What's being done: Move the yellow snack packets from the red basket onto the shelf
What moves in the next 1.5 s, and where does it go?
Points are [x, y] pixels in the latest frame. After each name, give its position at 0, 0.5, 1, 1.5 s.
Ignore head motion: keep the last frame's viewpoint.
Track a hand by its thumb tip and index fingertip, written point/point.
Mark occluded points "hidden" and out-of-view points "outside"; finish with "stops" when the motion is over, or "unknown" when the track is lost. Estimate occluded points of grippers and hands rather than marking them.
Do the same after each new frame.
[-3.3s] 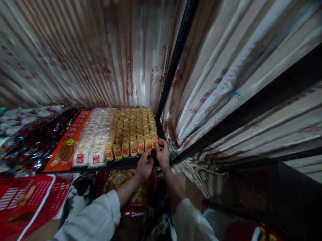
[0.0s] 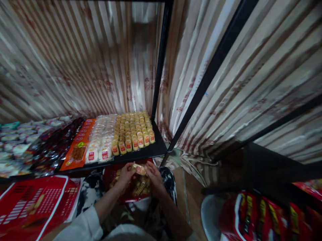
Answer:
yellow snack packet with red label: [139, 169] [148, 165] [150, 147] [150, 119]
left hand: [136, 168]/[136, 165] [143, 169]/[143, 164] [151, 148]/[153, 141] [149, 118]/[149, 115]
right hand: [145, 167]/[146, 163] [150, 165]/[149, 159] [151, 146]/[153, 143] [157, 134]/[158, 131]

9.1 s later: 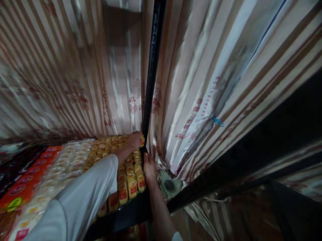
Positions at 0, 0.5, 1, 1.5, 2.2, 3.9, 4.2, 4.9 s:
yellow snack packet with red label: hidden hidden hidden hidden hidden outside outside [129, 191]
left hand: [140, 140]/[143, 137] [139, 141]/[140, 139] [140, 141]/[140, 137] [149, 195]/[157, 193] outside outside/[111, 236] outside [127, 194]/[129, 179]

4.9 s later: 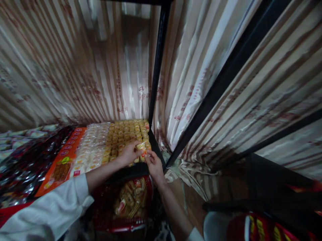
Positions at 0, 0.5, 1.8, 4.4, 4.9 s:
yellow snack packet with red label: [142, 150] [149, 122] [148, 124] [146, 127] [146, 127]
left hand: [141, 150]/[142, 143] [148, 121]/[149, 117] [147, 126]/[148, 123] unknown
right hand: [144, 154]/[144, 151] [152, 132]/[154, 126] [149, 130]/[147, 130] [138, 192]/[137, 184] [138, 191]/[140, 183]

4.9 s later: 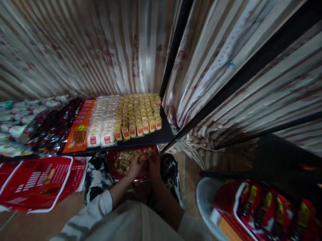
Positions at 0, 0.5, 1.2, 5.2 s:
yellow snack packet with red label: [144, 156] [148, 153] [160, 115] [159, 104]
left hand: [145, 162]/[145, 154] [146, 155]/[145, 150] [157, 114]/[159, 108] unknown

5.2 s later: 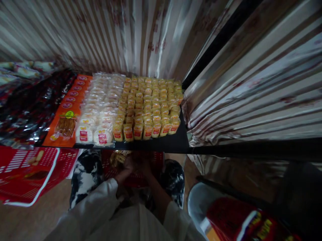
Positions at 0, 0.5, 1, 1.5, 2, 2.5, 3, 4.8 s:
yellow snack packet with red label: hidden hidden [147, 167] [150, 174] [158, 158] [187, 114] [191, 96] [185, 103]
right hand: [135, 155]/[133, 155] [141, 160]/[139, 158] unknown

